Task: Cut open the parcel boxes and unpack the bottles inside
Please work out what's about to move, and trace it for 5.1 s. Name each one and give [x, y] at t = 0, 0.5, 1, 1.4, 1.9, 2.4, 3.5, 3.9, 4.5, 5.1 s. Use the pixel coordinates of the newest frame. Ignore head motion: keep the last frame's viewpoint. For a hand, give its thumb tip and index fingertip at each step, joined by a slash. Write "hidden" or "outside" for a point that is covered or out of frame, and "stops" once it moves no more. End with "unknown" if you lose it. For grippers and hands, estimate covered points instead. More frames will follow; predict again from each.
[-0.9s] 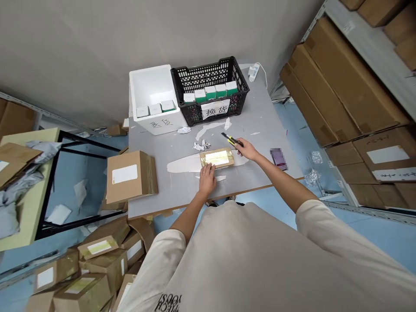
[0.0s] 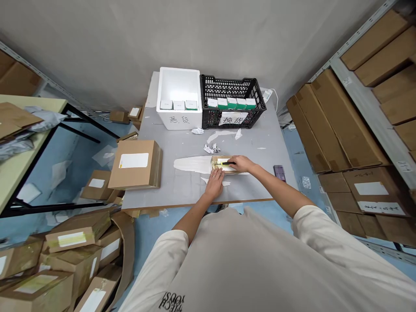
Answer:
black and yellow utility knife: [228, 163] [226, 162] [227, 161] [231, 161] [244, 161] [252, 163] [258, 165] [256, 165] [255, 167] [259, 175]
left hand: [220, 183]/[225, 172] [221, 183]/[225, 171] [219, 183]/[225, 170] [219, 183]/[225, 171] [220, 183]/[226, 170] [220, 183]/[226, 171] [236, 172]/[235, 165] stops
right hand: [230, 165]/[227, 163] [229, 164]/[226, 162] [230, 164]/[228, 163] [234, 164]/[231, 163] [247, 164]/[245, 164] [256, 165]/[254, 166] [262, 168]/[260, 168] [260, 168]/[257, 168] [256, 169]/[255, 172] [260, 175]/[257, 178]

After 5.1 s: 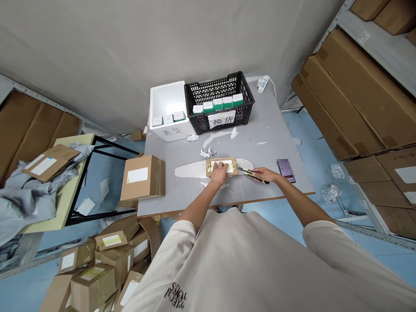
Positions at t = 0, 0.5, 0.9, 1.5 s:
black and yellow utility knife: [252, 175] [253, 177] [252, 167] [245, 170]
left hand: [227, 175]/[228, 168] [226, 174]/[227, 167] [224, 166]/[225, 157] [222, 166]/[226, 157]
right hand: [251, 175]/[251, 178] [252, 177]/[253, 180] [255, 170]/[254, 171] [249, 173]/[245, 167]

